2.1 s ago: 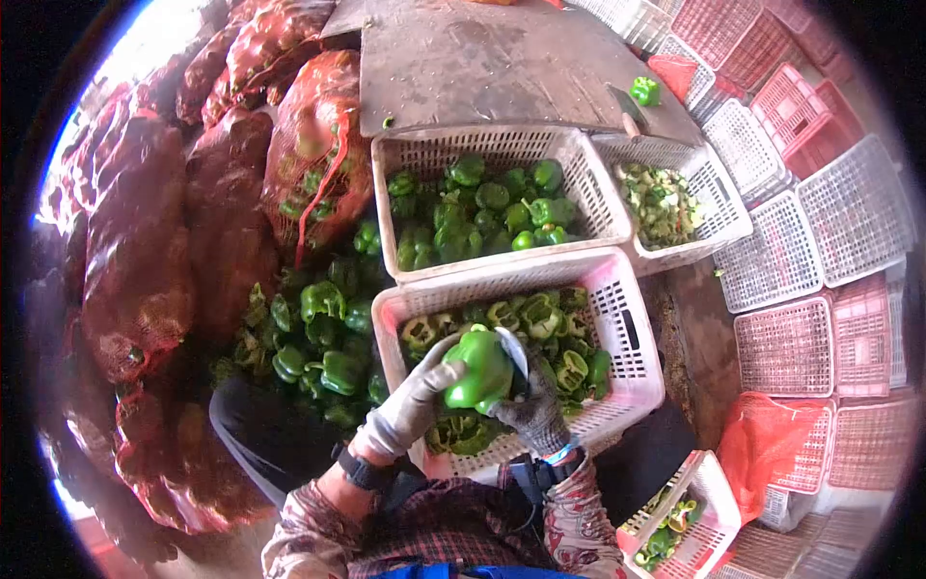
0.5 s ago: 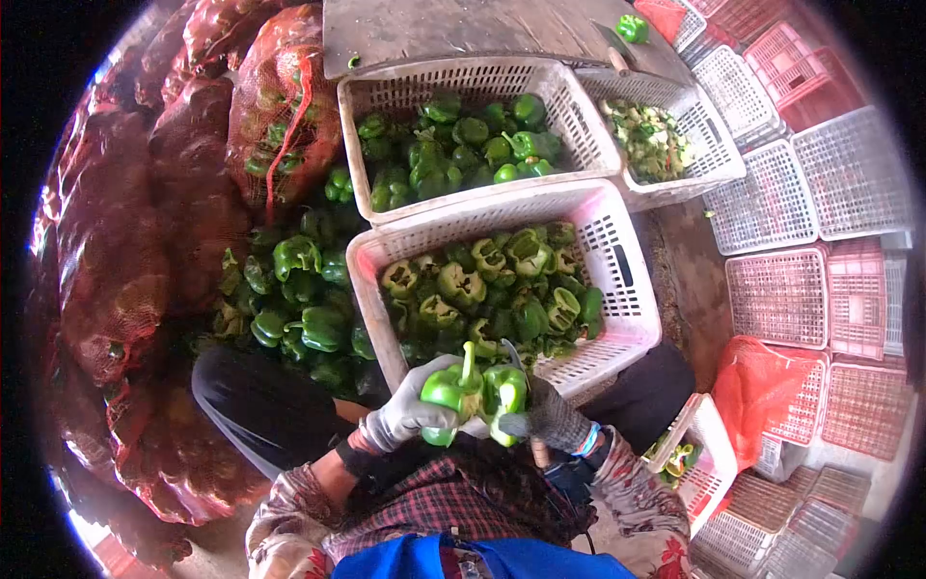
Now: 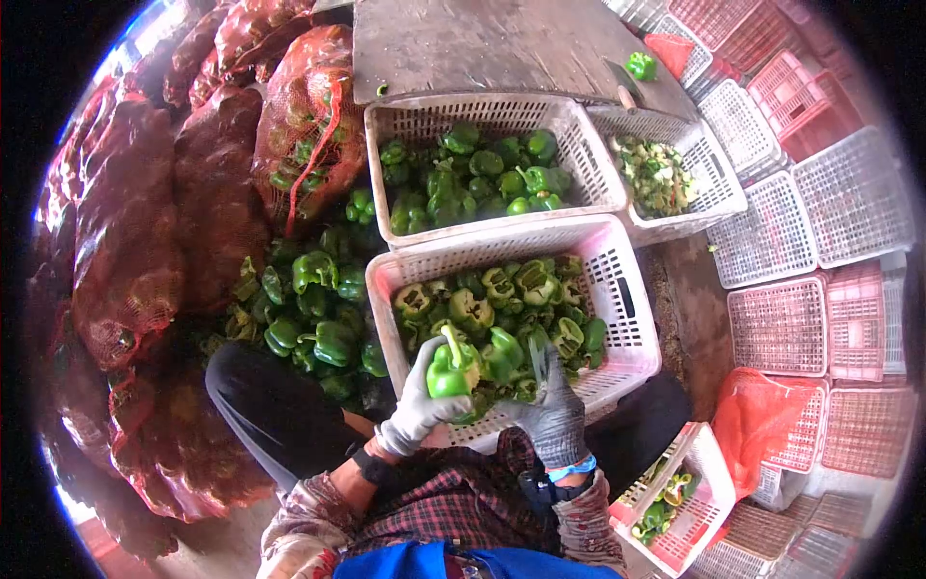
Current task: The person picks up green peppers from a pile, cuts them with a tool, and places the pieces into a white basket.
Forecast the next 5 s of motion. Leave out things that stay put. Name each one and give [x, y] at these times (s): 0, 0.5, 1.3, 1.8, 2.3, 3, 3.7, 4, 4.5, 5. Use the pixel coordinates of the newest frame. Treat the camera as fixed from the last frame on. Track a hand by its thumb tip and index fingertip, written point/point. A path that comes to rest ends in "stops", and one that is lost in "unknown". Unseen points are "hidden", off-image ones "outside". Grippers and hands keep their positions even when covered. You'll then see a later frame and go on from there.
curved knife with wooden handle: [541, 369] [497, 379] [675, 231] [471, 340] [440, 359] [520, 404] [544, 437] [543, 377] [533, 372] [586, 371]
green bell pepper: [453, 375] [473, 412] [502, 284] hidden hidden hidden hidden hidden hidden hidden
green bell pepper: [334, 343] [334, 343] [326, 331] [333, 315] [399, 339] [487, 375] [490, 382] [476, 374] [491, 410] [514, 344]
left hand: [471, 402]/[460, 342] [482, 447]/[483, 377] [342, 328]/[317, 329] [332, 312]/[314, 312] [417, 393]/[371, 298] [494, 407]/[462, 331] [438, 366]/[472, 344] [490, 403]/[477, 351] [513, 437]/[511, 378] [507, 321]/[521, 314]
right hand: [503, 404]/[543, 353] [485, 397]/[475, 396] [666, 193]/[669, 186] [468, 357]/[461, 350] [439, 384]/[444, 384] [467, 427]/[505, 348] [549, 404]/[528, 400] [518, 390]/[543, 352] [514, 392]/[513, 365] [558, 389]/[574, 357]

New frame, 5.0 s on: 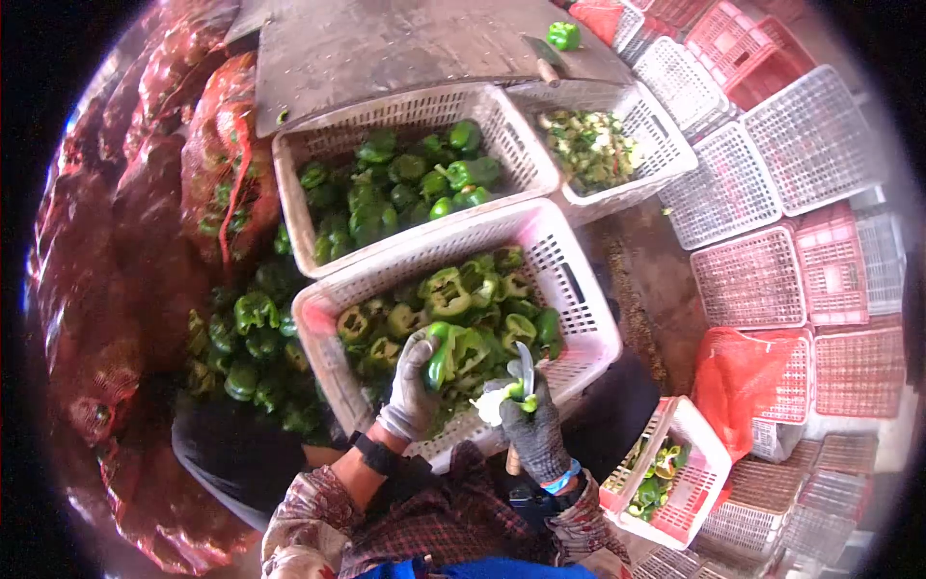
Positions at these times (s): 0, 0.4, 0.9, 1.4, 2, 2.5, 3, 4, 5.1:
curved knife with wooden handle: [527, 379] [639, 195] [473, 348] [327, 339] [472, 382] [481, 381] [470, 361] [447, 319] [313, 362]
green bell pepper: [454, 356] [451, 288] [451, 288] [451, 288] hidden hidden hidden hidden hidden
split green bell pepper: [256, 311] [256, 311] [256, 309] [272, 308] [448, 372] [443, 384] hidden hidden hidden
light green bell pepper: hidden hidden hidden hidden hidden hidden hidden [259, 316] [264, 347]
left hand: [430, 341]/[448, 328] [428, 331]/[434, 313] [253, 320]/[247, 289] [272, 333]/[228, 300] [442, 390]/[421, 348] [434, 384]/[434, 364] [419, 420]/[413, 412] [245, 335]/[243, 310] [278, 364]/[241, 325]
right hand: [498, 404]/[512, 366] [629, 165]/[631, 154] [457, 351]/[470, 323] [304, 376]/[315, 339] [424, 401]/[447, 375] [460, 403]/[448, 411] [635, 154]/[667, 140] [445, 332]/[444, 321] [330, 393]/[332, 388]

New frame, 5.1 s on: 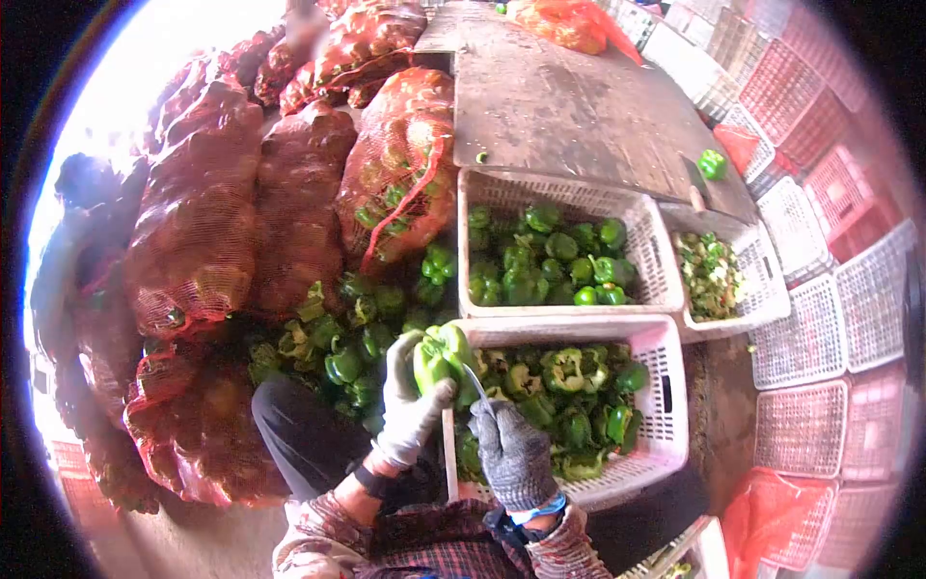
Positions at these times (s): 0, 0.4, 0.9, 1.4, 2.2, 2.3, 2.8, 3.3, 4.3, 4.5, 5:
curved knife with wooden handle: [479, 389] [523, 464] [575, 454] [590, 474] [570, 461] [587, 463] [755, 338] [579, 425] [552, 406] [579, 428] [551, 456]
light green bell pepper: [441, 359] [507, 416] [547, 461] [555, 474] [533, 470] [526, 442] hidden hidden hidden hidden hidden
dark green bell pepper: hidden hidden hidden hidden hidden hidden hidden [352, 287] [508, 410] [541, 430] [526, 451]
left hand: [454, 380]/[419, 330] [500, 432]/[479, 387] [556, 494]/[547, 435] [549, 464]/[557, 447] [537, 489]/[539, 447] [528, 459]/[519, 416] [421, 368]/[423, 352] [359, 285]/[342, 289] [498, 440]/[504, 380] [523, 473]/[544, 412] [540, 468]/[543, 427]
right hand: [486, 420]/[485, 416] [520, 485]/[528, 491] [528, 487]/[569, 440] [570, 484]/[585, 439] [561, 476]/[559, 449] [574, 474]/[577, 447] [758, 278]/[760, 265] [580, 424]/[583, 407] [521, 423]/[540, 397] [539, 443]/[570, 411] [526, 474]/[544, 442]

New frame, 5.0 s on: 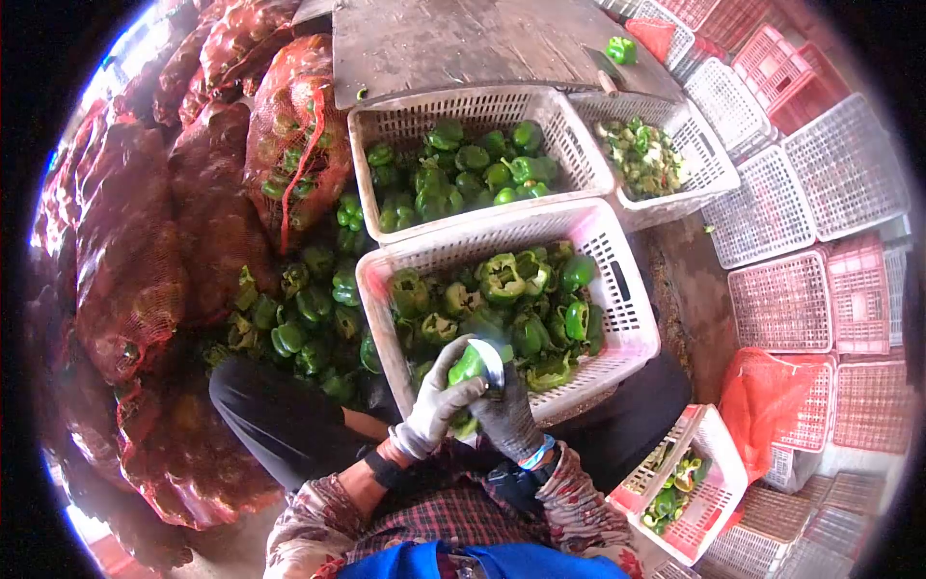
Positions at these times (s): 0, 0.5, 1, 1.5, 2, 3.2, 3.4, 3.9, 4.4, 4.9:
curved knife with wooden handle: [492, 368] [569, 355] [681, 235] [510, 389] [525, 367] [531, 329] [519, 353] [536, 351] [511, 369] [501, 369]
dark green bell pepper: [475, 371] [423, 323] stops
green bell pepper: hidden hidden hidden [298, 300] [304, 291] [502, 347] [493, 376] [494, 366] [482, 396] [474, 394]
left hand: [478, 383]/[474, 338] [445, 346]/[433, 302] [192, 326]/[185, 305] [311, 314]/[287, 304] [307, 291]/[289, 286] [509, 380]/[493, 314] [500, 398]/[497, 348] [483, 375]/[494, 340] [487, 421]/[483, 349] [473, 379]/[486, 369]
right hand: [468, 393]/[481, 355] [543, 371]/[547, 370] [670, 175]/[667, 171] [500, 378]/[499, 373] [508, 389]/[505, 380] [485, 386]/[526, 310] [480, 407]/[510, 332] [517, 382]/[536, 330] [490, 385]/[491, 375] [473, 394]/[474, 380]

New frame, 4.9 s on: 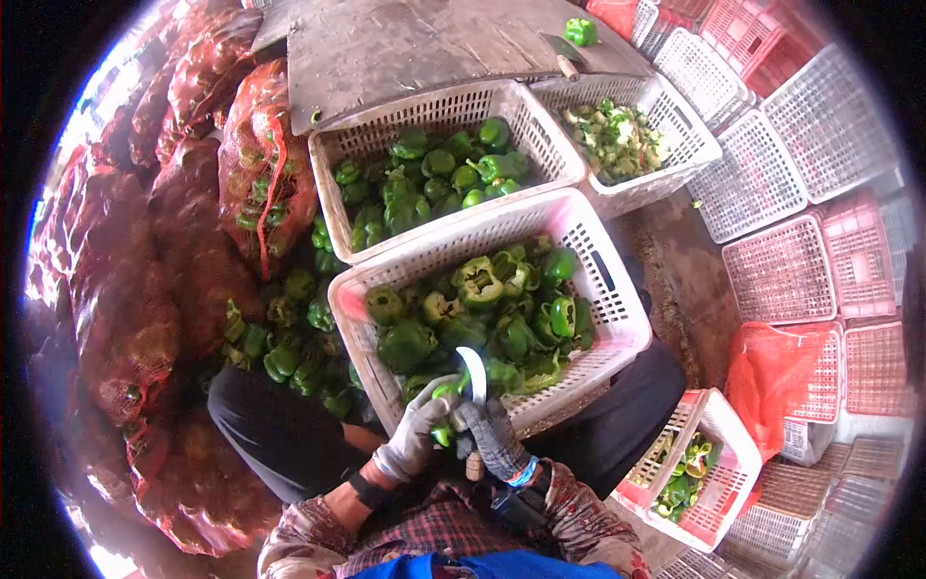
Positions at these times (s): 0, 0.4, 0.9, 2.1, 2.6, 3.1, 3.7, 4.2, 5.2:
curved knife with wooden handle: [476, 381] [499, 326] [585, 275] [460, 416] [495, 378] [515, 397] [507, 389] [484, 396] [514, 356]
green bell pepper: [450, 410] [447, 372] hidden hidden hidden hidden hidden hidden hidden
green bell pepper: hidden hidden [269, 362] [425, 376] [469, 401] [477, 423] [476, 407] [466, 417] hidden
broken green bell pepper: [236, 365] [236, 365] [236, 365] hidden hidden hidden hidden hidden [232, 341]
left hand: [444, 395]/[460, 383] [463, 436]/[460, 407] [292, 364]/[271, 359] [430, 402]/[394, 348] [480, 428]/[457, 373] [452, 411]/[475, 388] [473, 422]/[469, 377] [443, 381]/[474, 380] [237, 327]/[218, 346]
right hand: [448, 410]/[452, 394] [490, 362]/[491, 338] [573, 264]/[572, 258] [460, 435]/[469, 434] [452, 430]/[487, 355] [503, 437]/[501, 375] [476, 413]/[501, 373] [480, 415]/[472, 377] [494, 371]/[501, 357]

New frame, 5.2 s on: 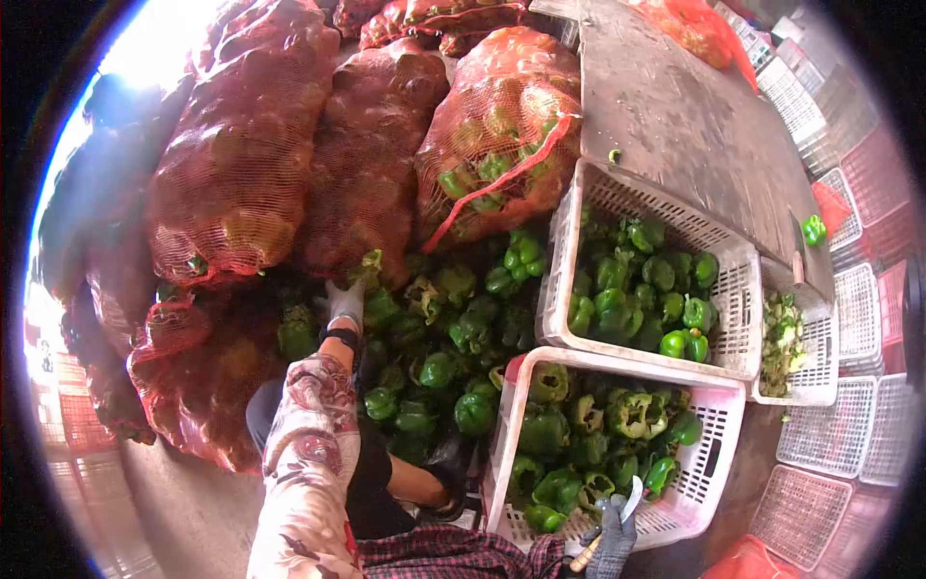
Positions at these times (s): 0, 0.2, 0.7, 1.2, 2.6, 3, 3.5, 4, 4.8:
curved knife with wooden handle: [629, 504] [616, 495] [588, 482] [601, 496] [650, 530] [685, 524] [641, 514] [657, 500] [615, 484]
broken green bell pepper: [347, 287] [341, 288] [394, 293] [581, 450] [613, 521] [653, 522] [614, 520] [630, 510] hidden
left hand: [364, 278]/[327, 278] [362, 283]/[329, 270] [384, 288]/[394, 282] [559, 449]/[580, 426] [613, 493]/[628, 499] [650, 516]/[644, 501] [623, 518]/[617, 518] [605, 510]/[613, 501] [453, 339]/[427, 312]
right hand: [607, 507]/[617, 497] [594, 498]/[604, 486] [566, 489]/[570, 479] [574, 509]/[570, 490] [622, 547]/[648, 512] [664, 527]/[668, 511] [623, 516]/[618, 504] [659, 506]/[644, 504] [602, 495]/[593, 485]

